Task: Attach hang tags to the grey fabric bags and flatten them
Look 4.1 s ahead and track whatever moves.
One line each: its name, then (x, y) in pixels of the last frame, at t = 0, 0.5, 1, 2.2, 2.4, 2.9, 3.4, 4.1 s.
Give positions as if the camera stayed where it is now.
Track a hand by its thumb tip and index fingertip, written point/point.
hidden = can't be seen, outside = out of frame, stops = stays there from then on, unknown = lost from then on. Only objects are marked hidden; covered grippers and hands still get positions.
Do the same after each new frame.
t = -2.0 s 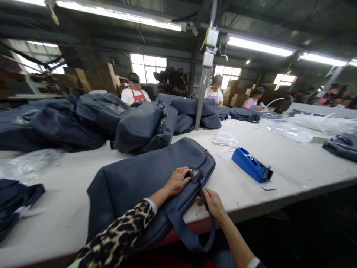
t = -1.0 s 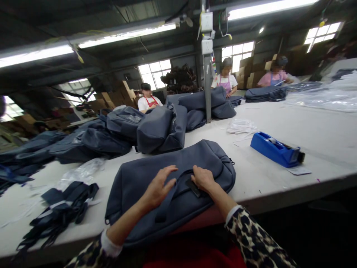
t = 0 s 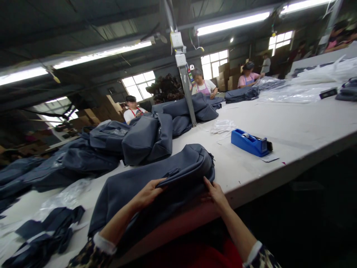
grey fabric bag: (153, 192) (151, 191) (150, 193) (164, 183) (162, 181) (168, 179) (169, 173) (170, 172)
left hand: (169, 186)/(175, 183) (172, 183)/(175, 184) (173, 189)/(178, 187) (121, 238)/(124, 207) (120, 242)/(127, 218) (124, 212)/(126, 207) (131, 207)/(134, 206) (156, 214)/(161, 210)
right hand: (203, 177)/(202, 185) (200, 185)/(200, 195) (209, 175)/(201, 166) (184, 177)/(177, 176) (182, 175)/(177, 174) (188, 181)/(178, 180) (186, 188)/(176, 186) (183, 190)/(177, 183)

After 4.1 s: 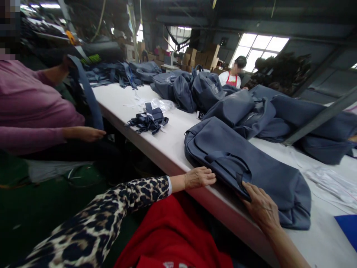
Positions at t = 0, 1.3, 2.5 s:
grey fabric bag: (245, 167) (286, 185) (268, 182)
left hand: (211, 181)/(214, 181) (257, 138)/(271, 129) (268, 151)/(258, 140)
right hand: (244, 193)/(243, 182) (303, 162)/(315, 146) (323, 197)/(337, 162)

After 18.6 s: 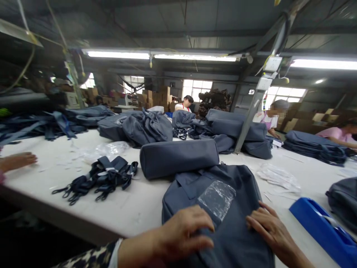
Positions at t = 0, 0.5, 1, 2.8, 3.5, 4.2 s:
grey fabric bag: (218, 212) (211, 214) (204, 216) (245, 228) (236, 214) (235, 197)
left hand: (212, 248)/(214, 235) (179, 170)/(184, 159) (198, 179)/(201, 172) (180, 192)/(182, 186) (184, 185)/(189, 183) (208, 193)/(214, 197)

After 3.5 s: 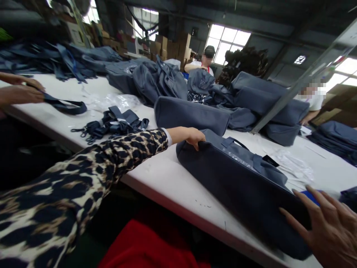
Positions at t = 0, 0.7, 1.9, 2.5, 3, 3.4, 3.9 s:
grey fabric bag: (245, 186) (248, 172) (226, 165) (228, 169) (236, 174) (239, 179) (237, 177)
left hand: (196, 150)/(201, 149) (218, 162)/(225, 167) (190, 155)/(185, 145) (190, 164)/(185, 159) (190, 164)/(197, 164) (187, 163)/(192, 164) (186, 162)/(191, 162)
right hand: (281, 207)/(283, 190) (215, 191)/(209, 176) unknown

